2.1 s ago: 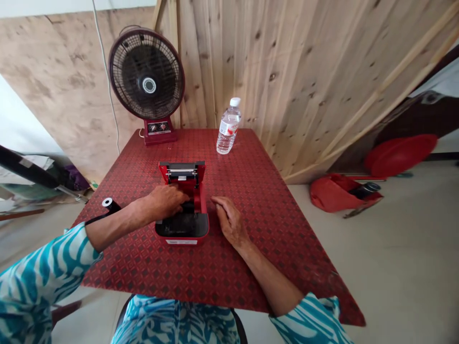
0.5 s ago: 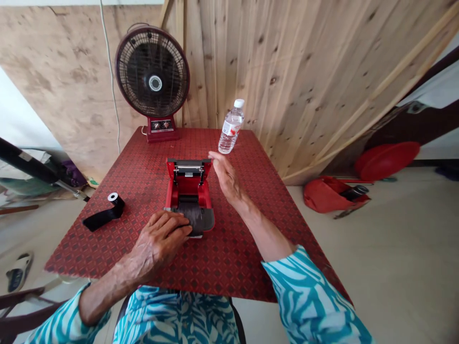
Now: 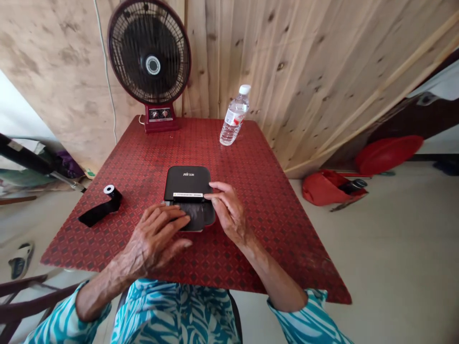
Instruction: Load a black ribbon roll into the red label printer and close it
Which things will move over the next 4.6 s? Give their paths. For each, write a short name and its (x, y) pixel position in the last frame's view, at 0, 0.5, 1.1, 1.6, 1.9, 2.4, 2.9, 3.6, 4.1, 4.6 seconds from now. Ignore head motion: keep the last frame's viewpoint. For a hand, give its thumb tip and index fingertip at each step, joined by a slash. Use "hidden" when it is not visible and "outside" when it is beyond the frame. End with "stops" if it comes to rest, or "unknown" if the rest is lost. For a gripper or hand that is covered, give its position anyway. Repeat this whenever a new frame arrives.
black ribbon roll with white core: hidden hidden hidden hidden hidden (188, 183) (192, 189) (164, 173) (136, 168) (139, 169)
left hand: (186, 237)/(190, 217) (178, 232)/(175, 199) (169, 202)/(168, 181) (169, 203)/(170, 183) (169, 204)/(171, 186) (171, 202)/(170, 185) (187, 189)/(192, 187) (160, 183)/(164, 165) (136, 170)/(131, 164) (109, 186)/(110, 176)
right hand: (215, 199)/(204, 199) (217, 205)/(204, 201) (222, 195)/(213, 189) (219, 195)/(210, 191) (219, 196)/(210, 192) stops

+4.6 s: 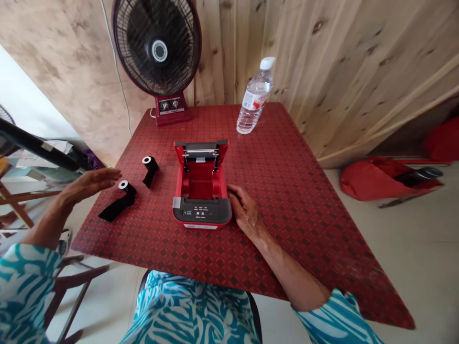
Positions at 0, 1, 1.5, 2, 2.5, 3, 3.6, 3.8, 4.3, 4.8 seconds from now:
black ribbon roll with white core: (126, 189) (198, 197) (195, 197) (199, 187) (201, 188) (203, 189) (202, 189) (200, 189) (198, 192) hidden
left hand: (122, 182)/(124, 172) (198, 203)/(207, 190) (197, 205)/(206, 189) (197, 188)/(203, 179) (203, 188)/(208, 184) (197, 208)/(201, 206) (193, 228)/(201, 227) (193, 227)/(202, 228) (193, 229)/(201, 229) (194, 231)/(202, 229)
right hand: (230, 193)/(221, 187) (230, 194)/(220, 188) (230, 193)/(220, 188) (230, 194)/(221, 187) (230, 194)/(220, 187) (230, 193)/(220, 187) (230, 194)/(220, 187) (231, 193)/(223, 186) (232, 152)/(225, 144) (228, 186)/(223, 188)

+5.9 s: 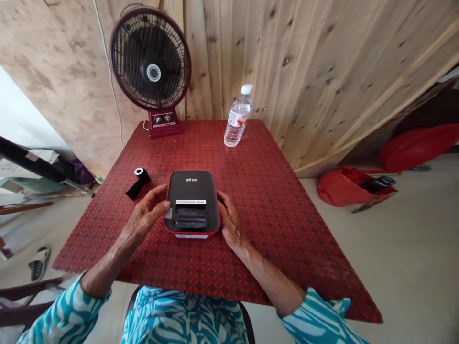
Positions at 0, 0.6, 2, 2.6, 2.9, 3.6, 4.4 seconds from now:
black ribbon roll with white core: (142, 176) (142, 176) (142, 176) (142, 176) (142, 176) (142, 176) (134, 180)
black ribbon roll with white core: hidden hidden (189, 195) (183, 184) (125, 147) (151, 162) (150, 161)
left hand: (171, 200)/(169, 186) (172, 207)/(172, 187) (192, 192)/(196, 194) (181, 190)/(190, 172) (128, 145)/(123, 138) (149, 161)/(146, 153) (132, 186)/(136, 172)

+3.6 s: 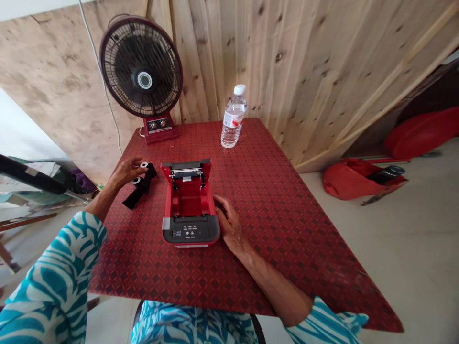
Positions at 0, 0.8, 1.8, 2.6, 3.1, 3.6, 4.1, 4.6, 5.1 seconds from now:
black ribbon roll with white core: (139, 183) (128, 192) (188, 207) (190, 206) (190, 201) (187, 204) hidden hidden hidden
left hand: (145, 170)/(142, 161) (127, 199)/(131, 183) (186, 199)/(192, 193) (191, 218)/(196, 217) (192, 239)/(197, 235) (189, 243)/(194, 233) (182, 245)/(185, 224) (165, 230)/(170, 213) (166, 221)/(172, 201)
right hand: (215, 207)/(209, 196) (215, 207)/(209, 196) (216, 208)/(209, 197) (215, 208)/(209, 197) (216, 207)/(209, 197) (217, 161)/(204, 157) (211, 198)/(208, 189) (213, 199)/(205, 189) (217, 204)/(210, 193)

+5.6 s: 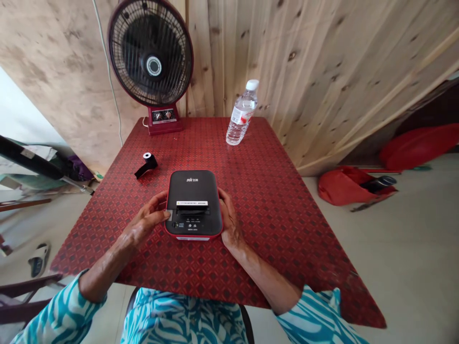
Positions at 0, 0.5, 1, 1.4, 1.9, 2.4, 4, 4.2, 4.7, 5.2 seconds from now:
black ribbon roll with white core: hidden (193, 199) (194, 199) (193, 199) (128, 190) (140, 186) stops
black ribbon roll with white core: (150, 160) (150, 160) (150, 160) (150, 160) (150, 160) (150, 160) (160, 187) (160, 195) (154, 201) (189, 198)
left hand: (169, 212)/(174, 193) (170, 214)/(177, 191) (188, 192)/(197, 192) (192, 199)/(197, 196) (131, 194)/(125, 183) (143, 185)/(138, 178) (159, 185)/(155, 186) (157, 183)/(152, 199) (149, 191)/(164, 196) (191, 202)/(198, 194)

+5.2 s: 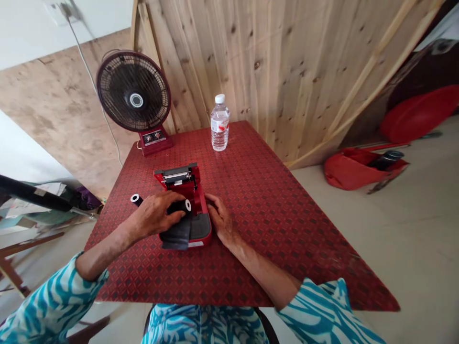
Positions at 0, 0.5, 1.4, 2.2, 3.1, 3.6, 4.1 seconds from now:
left hand: (182, 211)/(188, 202) (185, 208)/(191, 202) (179, 218)/(182, 220) (180, 241)/(185, 239) (180, 245)/(185, 239) (169, 237)/(167, 214) (156, 223)/(164, 213)
right hand: (209, 204)/(202, 196) (209, 204)/(202, 195) (210, 205)/(203, 195) (208, 205)/(203, 196) (201, 188)/(197, 194) (203, 198)/(197, 192) (208, 199)/(201, 189)

